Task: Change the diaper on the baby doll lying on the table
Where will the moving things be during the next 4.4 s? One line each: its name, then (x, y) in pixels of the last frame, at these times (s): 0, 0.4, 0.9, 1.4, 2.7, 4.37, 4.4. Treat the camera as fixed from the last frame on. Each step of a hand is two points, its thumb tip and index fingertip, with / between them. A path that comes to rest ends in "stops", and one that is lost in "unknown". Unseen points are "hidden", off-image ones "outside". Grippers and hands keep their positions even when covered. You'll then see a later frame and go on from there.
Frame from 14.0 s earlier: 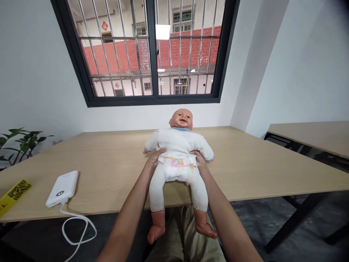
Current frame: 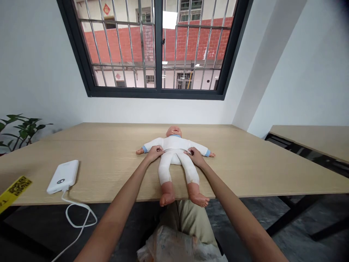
white diaper with colorful print: (177, 247) (177, 247) (177, 247) (177, 247) (177, 247) (182, 227) (182, 226)
left hand: (165, 152)/(163, 153) (163, 152)/(160, 151) (163, 153)/(160, 150) (162, 154)/(161, 153) (163, 155)/(163, 155) (175, 205)/(175, 206) (175, 202)/(175, 205)
right hand: (184, 152)/(188, 154) (185, 152)/(190, 153) (185, 151)/(188, 152) (185, 151)/(190, 153) (185, 150)/(189, 152) (188, 233)/(182, 224) (188, 226)/(183, 226)

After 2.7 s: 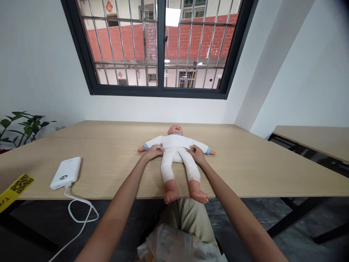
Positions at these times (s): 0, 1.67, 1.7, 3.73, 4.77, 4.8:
baby doll in white outfit: (176, 148) (177, 149) (177, 149) (178, 149) (186, 140) (186, 140)
white diaper with colorful print: (178, 245) (180, 225) (180, 223) (217, 215) hidden hidden
left hand: (165, 154)/(164, 153) (175, 204)/(175, 205) (176, 201)/(176, 204) (169, 168)/(183, 170) (179, 121)/(194, 127) (179, 121)/(194, 127)
right hand: (186, 149)/(191, 151) (188, 231)/(182, 223) (188, 224)/(183, 224) (217, 185)/(215, 198) unknown

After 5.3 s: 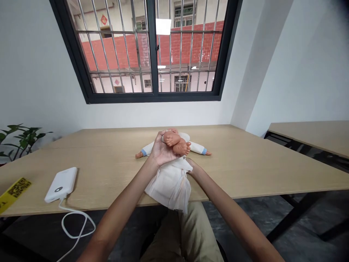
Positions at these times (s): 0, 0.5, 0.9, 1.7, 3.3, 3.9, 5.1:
baby doll in white outfit: (176, 146) (173, 151) (170, 153) (169, 153) (170, 152) stops
white diaper with colorful print: hidden (174, 191) (174, 194) hidden (173, 189) (173, 189) (169, 153)
left hand: (168, 131)/(174, 134) (161, 151)/(171, 157) (152, 159)/(163, 164) (157, 163)/(166, 169) unknown

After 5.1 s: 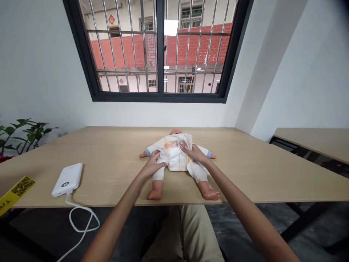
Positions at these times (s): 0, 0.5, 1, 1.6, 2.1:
white diaper with colorful print: (176, 154) (178, 158) (180, 159) stops
left hand: (167, 163)/(166, 155) (171, 149)/(172, 147) (180, 151)/(178, 149) (188, 158)/(189, 151) (189, 159)/(190, 156)

